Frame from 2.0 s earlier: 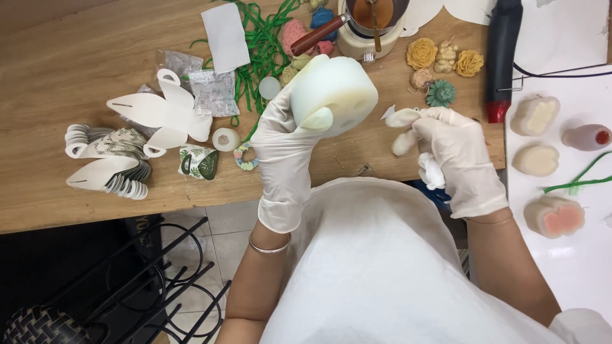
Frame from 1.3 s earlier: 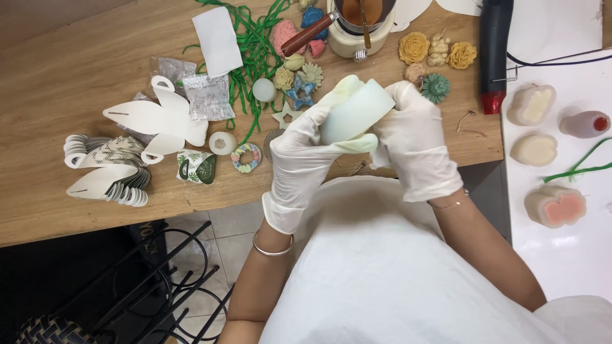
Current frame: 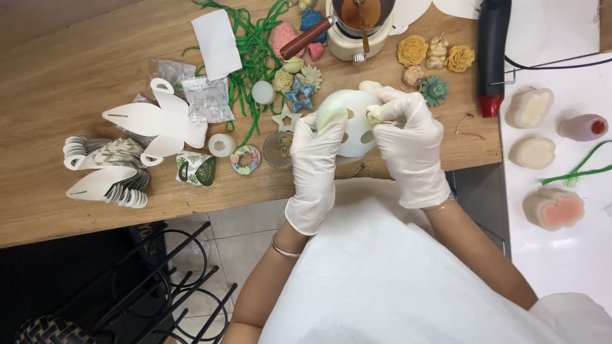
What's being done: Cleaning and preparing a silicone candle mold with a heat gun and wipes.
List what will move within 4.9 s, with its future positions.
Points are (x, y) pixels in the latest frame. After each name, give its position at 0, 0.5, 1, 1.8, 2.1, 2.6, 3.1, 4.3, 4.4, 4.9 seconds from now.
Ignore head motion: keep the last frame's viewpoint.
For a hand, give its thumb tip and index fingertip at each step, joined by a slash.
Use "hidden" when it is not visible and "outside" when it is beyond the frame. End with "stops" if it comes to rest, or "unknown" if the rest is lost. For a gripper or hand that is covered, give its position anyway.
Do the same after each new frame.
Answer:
round white silicone mold: (348, 123) (348, 120) (357, 129) (358, 130) (359, 133) (360, 130) (381, 136) (395, 161) (394, 162) (398, 157)
left hand: (335, 116)/(332, 114) (337, 118)/(331, 117) (334, 120)/(338, 119) (340, 127)/(340, 110) (338, 130)/(341, 113) (327, 118)/(335, 105) (385, 141)/(367, 100) (374, 135)/(377, 138) (376, 129)/(369, 134) (388, 148)/(401, 143)
right hand: (375, 119)/(384, 114) (372, 129)/(378, 110) (458, 117)/(452, 105) (388, 138)/(391, 130) (363, 150)/(362, 138) (428, 114)/(424, 120) (392, 136)/(392, 125) (429, 137)/(407, 132) (431, 141)/(412, 135) (420, 145)/(417, 140)

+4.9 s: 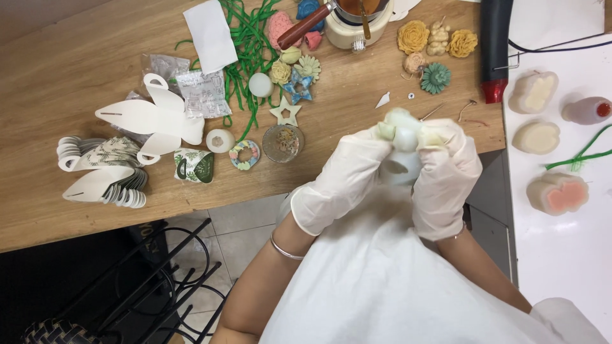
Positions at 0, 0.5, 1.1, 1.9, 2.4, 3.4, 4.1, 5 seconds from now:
round white silicone mold: (402, 151) (405, 147) (413, 146) (410, 152) (404, 145) (389, 145) (387, 162) (388, 161)
left hand: (392, 143)/(405, 137) (395, 150)/(400, 120) (388, 142)/(393, 113) (395, 144)/(387, 117) (381, 133)/(386, 119) (373, 127)/(371, 109) (389, 150)/(376, 130) (382, 142)/(375, 128)
right hand: (425, 138)/(421, 134) (440, 126)/(428, 124) (449, 124)/(435, 119) (443, 126)/(428, 124) (433, 129)/(420, 134) (396, 133)/(416, 126) (401, 163)/(396, 152) (408, 161)/(393, 141)

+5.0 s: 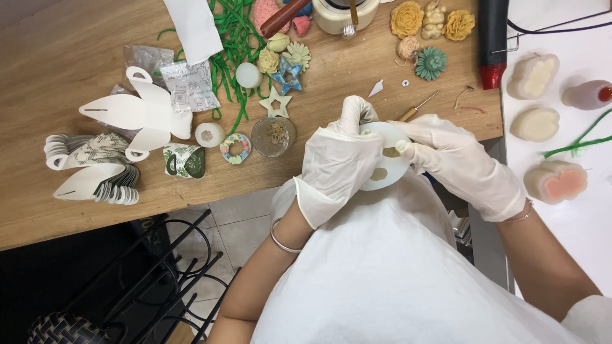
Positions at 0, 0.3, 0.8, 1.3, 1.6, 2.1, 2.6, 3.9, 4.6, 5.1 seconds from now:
round white silicone mold: (382, 156) (377, 141) (377, 122) (376, 112) (359, 112) (367, 102) (362, 107) (352, 121) (357, 123) (360, 123)
black heat gun with red nozzle: (492, 32) (492, 32) (492, 32) (492, 32) outside outside hidden hidden (460, 151) (472, 149)
left hand: (375, 136)/(368, 121) (360, 133)/(359, 105) (356, 117)/(345, 94) (355, 110)/(360, 89) (339, 109)/(353, 100) (344, 104)/(345, 81) (346, 108)/(349, 89) (290, 99)/(351, 95) (294, 102)/(354, 98) (300, 99)/(361, 99)
right hand: (403, 156)/(388, 135) (428, 116)/(405, 109) (417, 105)/(416, 99) (491, 33)/(487, 30) outside outside unknown

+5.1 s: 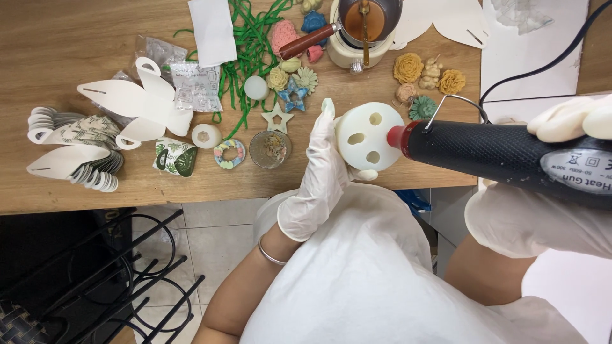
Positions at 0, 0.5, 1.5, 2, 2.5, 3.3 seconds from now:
left hand: (322, 104)/(373, 116) (321, 105)/(371, 117) (308, 102)/(370, 113) (304, 100)/(367, 113) (297, 101)/(359, 110) (310, 107)/(373, 122)
right hand: (513, 141)/(547, 136) (483, 158)/(538, 126) (506, 162)/(536, 137) (542, 165)/(540, 149) (531, 160)/(557, 124) (473, 190)/(558, 131)

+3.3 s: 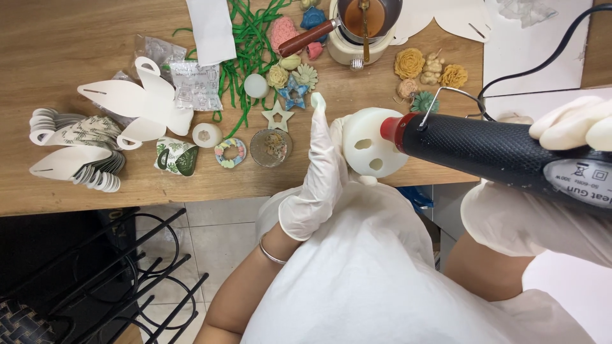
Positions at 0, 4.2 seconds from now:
round white silicone mold: (375, 142) (337, 147)
black heat gun with red nozzle: (507, 156) (501, 57)
left hand: (307, 105)/(371, 120) (274, 141)/(325, 132)
right hand: (474, 188)/(562, 127) outside

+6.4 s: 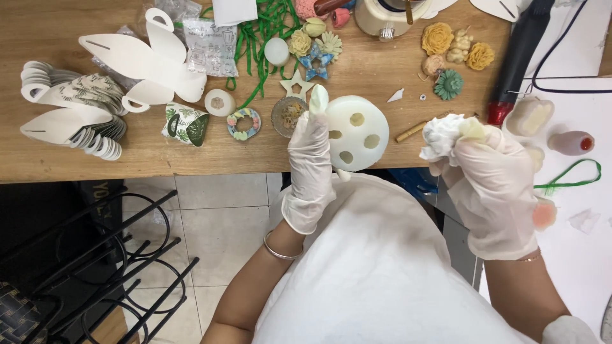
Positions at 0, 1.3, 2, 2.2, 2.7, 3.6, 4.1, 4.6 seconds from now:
round white silicone mold: (353, 133) (355, 146) (339, 117) (351, 109) (376, 112) (375, 136) (378, 160) (381, 153)
crumpled white wipe: (443, 138) (372, 152) (358, 127) (370, 114) (454, 101) (394, 120) (409, 150) (408, 134)
left hand: (322, 116)/(334, 121) (327, 107)/(341, 133) (309, 78)/(323, 82) (328, 77)/(340, 92) (355, 81)/(361, 86) (354, 111)/(361, 85) (367, 138)/(379, 113) (383, 136)/(395, 101)
right hand: (460, 135)/(453, 131) (379, 154)/(383, 154) (372, 141)/(362, 128) (374, 128)/(372, 123) (444, 115)/(435, 115) (394, 131)/(391, 121) (413, 164)/(408, 152) (406, 162)/(410, 160)

